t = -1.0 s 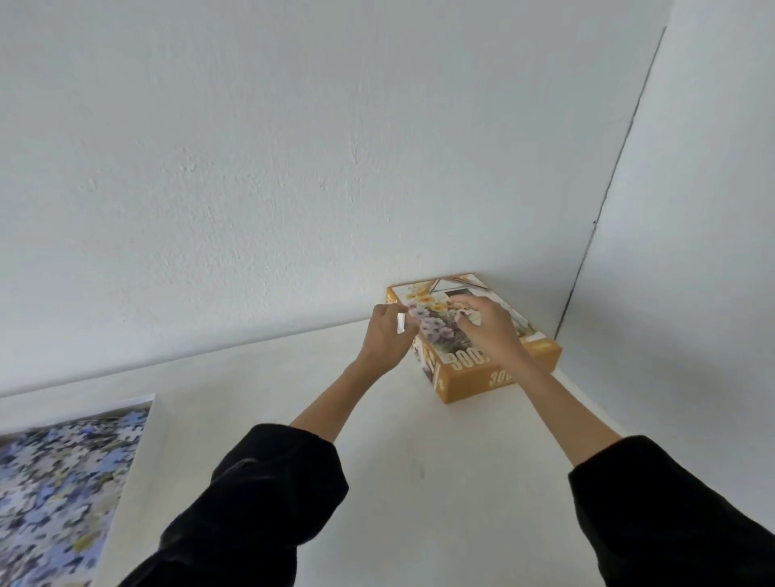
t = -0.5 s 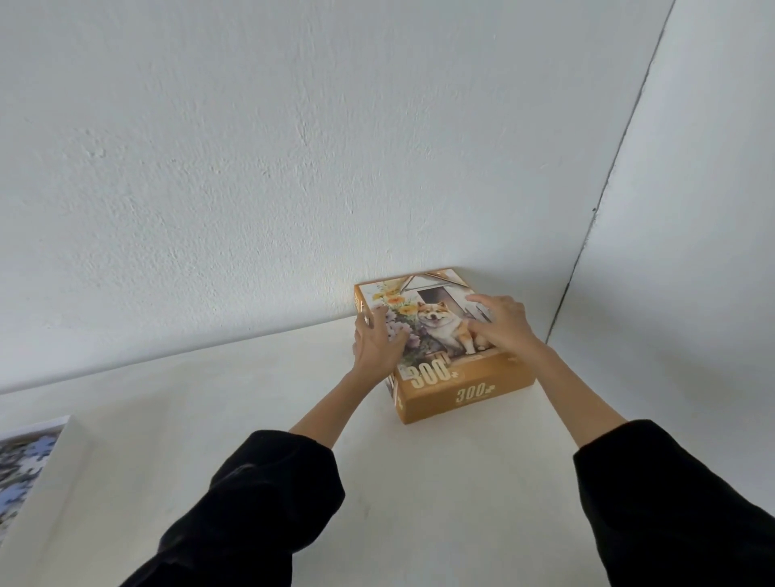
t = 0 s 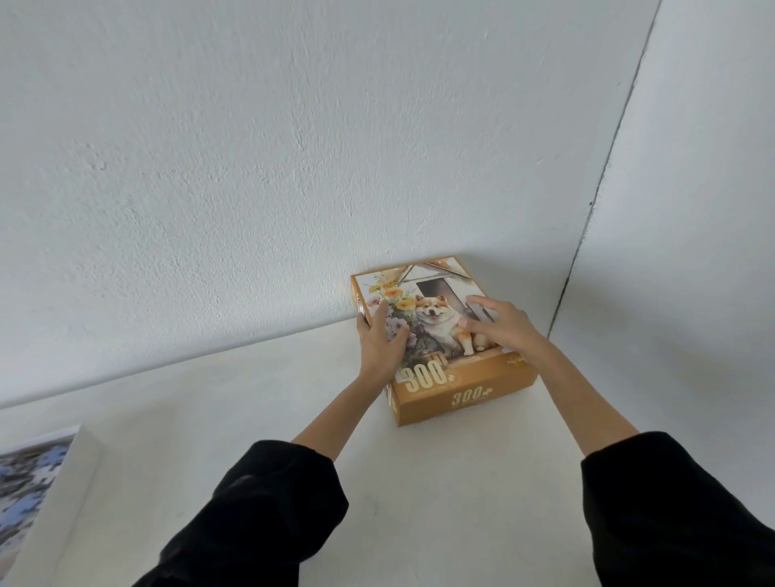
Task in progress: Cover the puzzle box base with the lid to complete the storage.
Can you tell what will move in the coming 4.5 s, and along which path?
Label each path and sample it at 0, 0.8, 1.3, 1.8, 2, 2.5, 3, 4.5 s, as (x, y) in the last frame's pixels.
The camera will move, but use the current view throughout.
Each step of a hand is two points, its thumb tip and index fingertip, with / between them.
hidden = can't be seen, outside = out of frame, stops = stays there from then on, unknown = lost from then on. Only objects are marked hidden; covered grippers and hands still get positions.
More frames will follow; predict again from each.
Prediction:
orange puzzle box lid with dog picture: (438, 332) (213, 376) outside outside outside outside outside outside
left hand: (403, 324)/(385, 299) (154, 347)/(147, 314) outside outside outside outside outside outside
right hand: (458, 319)/(466, 296) (234, 357)/(267, 310) outside/(15, 420) outside outside outside outside outside

